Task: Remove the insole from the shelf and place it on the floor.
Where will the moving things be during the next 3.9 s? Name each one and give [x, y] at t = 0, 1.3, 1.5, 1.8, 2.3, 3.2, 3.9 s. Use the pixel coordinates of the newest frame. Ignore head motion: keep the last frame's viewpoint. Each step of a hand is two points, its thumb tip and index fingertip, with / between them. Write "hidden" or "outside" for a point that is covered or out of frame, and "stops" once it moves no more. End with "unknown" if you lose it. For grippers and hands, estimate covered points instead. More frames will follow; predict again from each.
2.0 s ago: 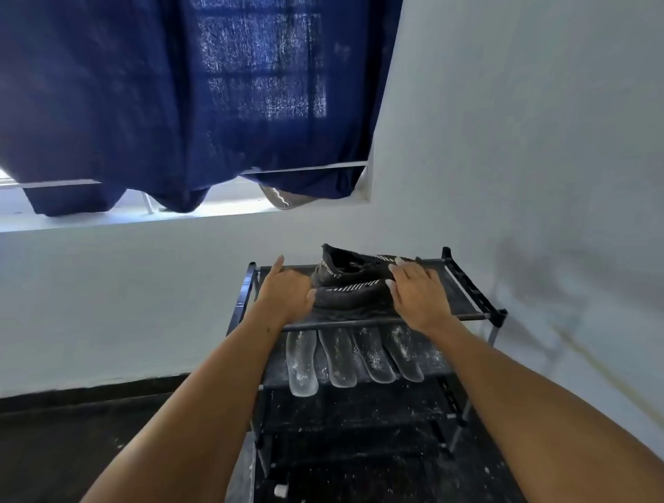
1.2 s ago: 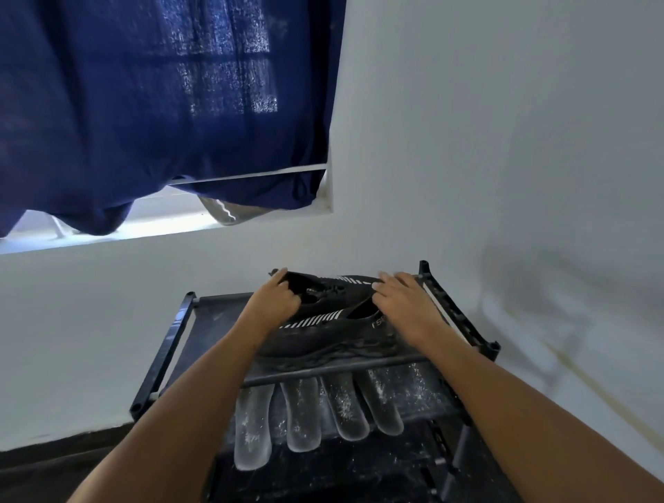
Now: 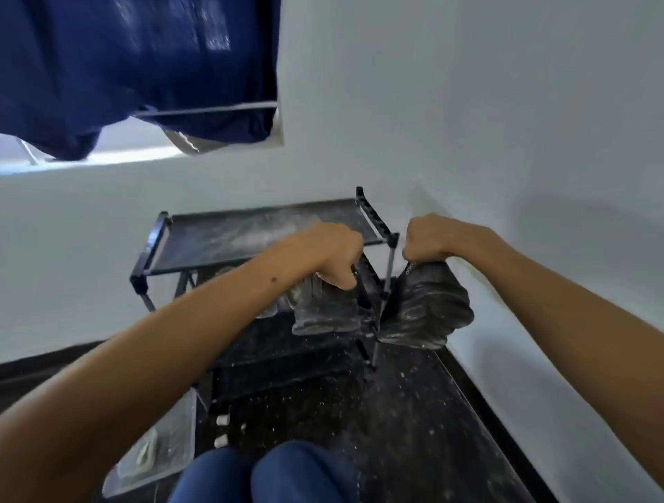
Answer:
black sneaker with white stripes: [326, 305] [400, 444] [401, 448] [402, 451] [379, 432] stops
black sneaker with white stripes: [425, 306] [439, 435] [439, 438] [438, 440] [424, 422] hidden hidden
light gray insole: [266, 309] [266, 309] [266, 309] [266, 309] [266, 309] [266, 309] [218, 296]
left hand: [340, 274]/[341, 263] [442, 493]/[439, 488] outside/[448, 502] outside [397, 411]/[396, 405] [212, 313]/[214, 317] [219, 301]/[209, 306]
right hand: [411, 254]/[422, 252] [464, 478]/[459, 478] [464, 481]/[465, 489] [462, 489]/[459, 495] [415, 421]/[424, 437] [274, 305]/[276, 313] [265, 292]/[277, 293]

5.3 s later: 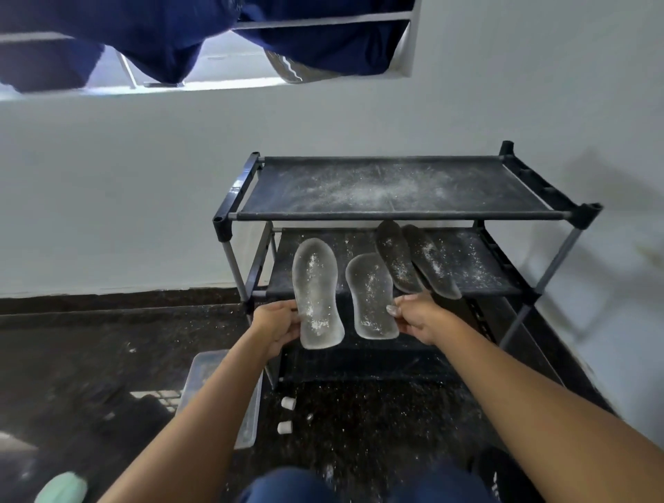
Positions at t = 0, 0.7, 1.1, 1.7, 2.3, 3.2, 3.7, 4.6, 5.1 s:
light gray insole: [317, 294] [315, 449] [317, 474] [313, 481] [312, 487] stops
gray insole: [371, 297] [360, 458] [353, 486] [357, 485] [356, 478] stops
dark gray insole: [397, 256] [397, 256] [397, 256] [397, 256] [397, 256] [398, 257] [400, 261] [369, 426] [385, 469]
dark gray insole: [432, 261] [432, 261] [432, 261] [432, 261] [432, 261] [430, 261] [434, 265] [423, 428] [424, 462]
left hand: [301, 318]/[308, 306] [293, 475]/[301, 460] [301, 490]/[305, 476] [303, 495]/[304, 490] [311, 415]/[309, 416] [394, 274]/[383, 272] [391, 279]/[389, 275] [349, 459]/[351, 447] outside/[372, 495]
right hand: [388, 311]/[386, 307] [374, 475]/[370, 473] [368, 497]/[362, 497] outside [416, 399]/[426, 404] [440, 270]/[451, 270] [448, 274]/[449, 270] [444, 459]/[440, 454] [441, 490]/[437, 486]

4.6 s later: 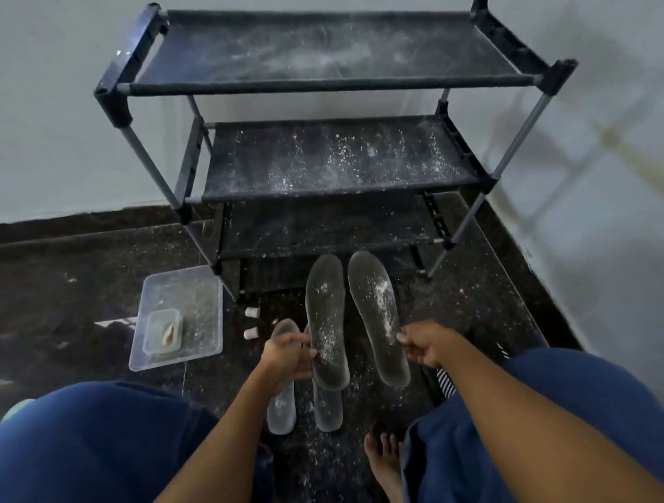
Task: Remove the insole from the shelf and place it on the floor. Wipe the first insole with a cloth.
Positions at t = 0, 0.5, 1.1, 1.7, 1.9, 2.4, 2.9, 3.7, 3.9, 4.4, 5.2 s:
dark gray insole: [327, 322] [346, 357] [357, 363] stops
dark gray insole: [379, 317] [381, 346] [393, 362] [390, 346] stops
small beige cloth: [168, 334] [168, 334] [168, 334] [168, 334] [168, 334] [168, 334] [168, 334] [167, 325] [155, 308] [207, 255] [300, 347]
left hand: [310, 351]/[311, 341] [334, 387]/[335, 376] [345, 393]/[349, 384] [326, 352]/[323, 358] [281, 314]/[283, 316] [108, 299]/[121, 301] [135, 339]/[143, 331] [164, 323]/[156, 332] [154, 308]/[148, 308] [195, 257]/[193, 252] [268, 343]/[276, 348]
right hand: [397, 341]/[393, 337] [394, 365]/[391, 362] [407, 381]/[415, 385] [389, 339]/[392, 343] [343, 299]/[340, 299] [202, 291]/[201, 295] [177, 327]/[168, 331] [174, 326]/[172, 324] [172, 308]/[176, 321] [201, 251]/[196, 259] [293, 346]/[296, 344]

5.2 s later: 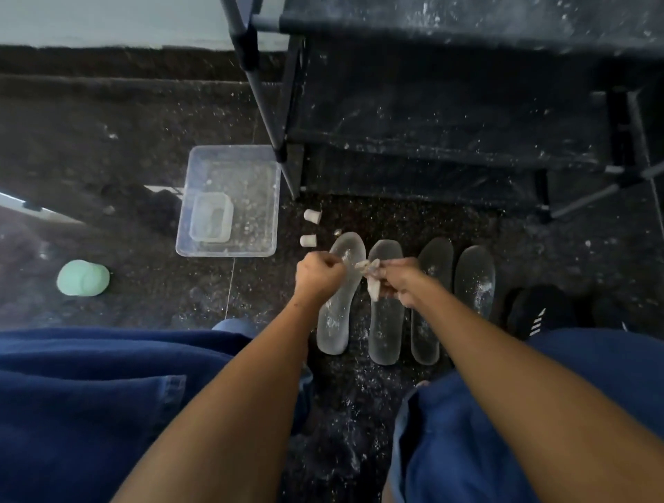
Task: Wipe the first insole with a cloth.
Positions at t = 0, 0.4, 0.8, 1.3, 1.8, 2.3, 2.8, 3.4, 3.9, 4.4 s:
light gray insole: [340, 297] [339, 291] [339, 294] [345, 269] [382, 180] [400, 193] [365, 216] [376, 240] [366, 263] [348, 276]
small beige cloth: [370, 275] [353, 301] [349, 305] [360, 276] [443, 187] [519, 184] [483, 208] outside outside outside
left hand: [337, 265]/[345, 271] [325, 290]/[331, 292] [326, 296]/[330, 297] [323, 261]/[334, 265] [339, 126]/[367, 147] outside/[444, 89] outside/[414, 43] outside/[509, 80] outside/[510, 106] outside/[513, 71]
right hand: [363, 273]/[366, 269] [348, 297]/[352, 292] [346, 298]/[349, 298] [360, 275]/[357, 273] [439, 179]/[427, 179] [504, 162]/[481, 176] [461, 183]/[451, 191] outside [427, 1]/outside outside

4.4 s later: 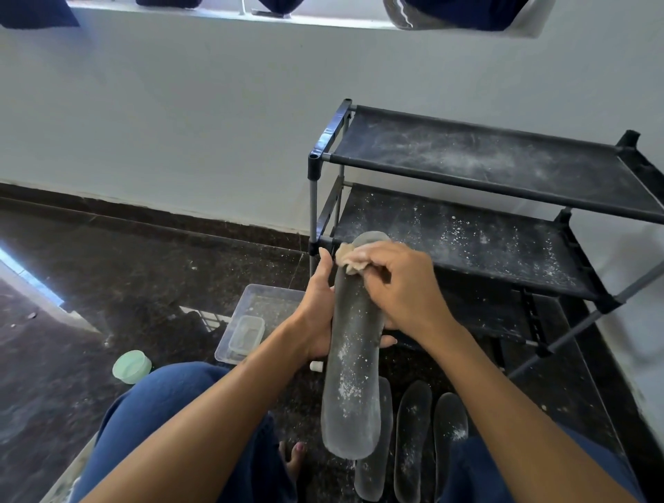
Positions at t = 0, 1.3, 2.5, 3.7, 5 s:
light gray insole: [354, 345] [336, 345] [330, 339] [325, 335] [322, 330]
small beige cloth: [351, 258] [354, 243] [338, 261] [317, 284] [319, 258]
left hand: [330, 244]/[401, 287] [303, 242]/[389, 291] [293, 240]/[379, 282] [281, 236]/[362, 278] [287, 234]/[364, 275]
right hand: [365, 264]/[348, 256] [372, 251]/[356, 245] [354, 268]/[342, 261] [325, 294]/[316, 280] [323, 270]/[319, 260]

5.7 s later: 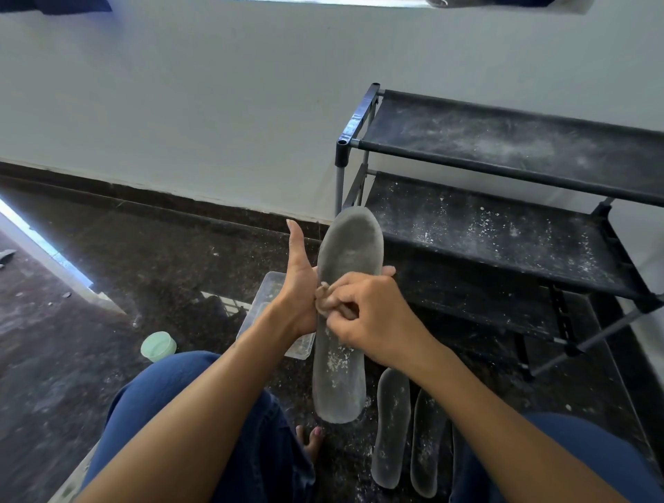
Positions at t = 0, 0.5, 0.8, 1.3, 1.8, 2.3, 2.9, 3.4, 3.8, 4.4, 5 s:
light gray insole: [343, 314] [342, 307] [340, 304] [339, 303] [340, 293] [342, 278] [342, 275] [342, 275] [347, 264] [344, 260] [339, 254]
small beige cloth: [325, 299] [355, 256] [337, 277] [338, 265] [328, 289] [329, 293] [330, 298] [335, 292] [342, 278] [335, 296] [329, 319]
left hand: [301, 213]/[372, 266] [352, 248]/[373, 271] [335, 227]/[377, 265] [332, 227]/[367, 261] [337, 248]/[371, 268] [346, 247]/[368, 267] [344, 245]/[369, 264] [342, 245]/[367, 262] [345, 254]/[366, 269] [339, 248]/[365, 255] [335, 247]/[355, 252]
right hand: [329, 309]/[319, 305] [357, 272]/[353, 263] [345, 290]/[337, 282] [350, 284]/[342, 273] [337, 303]/[329, 297] [336, 308]/[330, 305] [344, 306]/[335, 305] [346, 310]/[340, 301] [348, 301]/[340, 281] [341, 312]/[335, 301] [337, 334]/[331, 328]

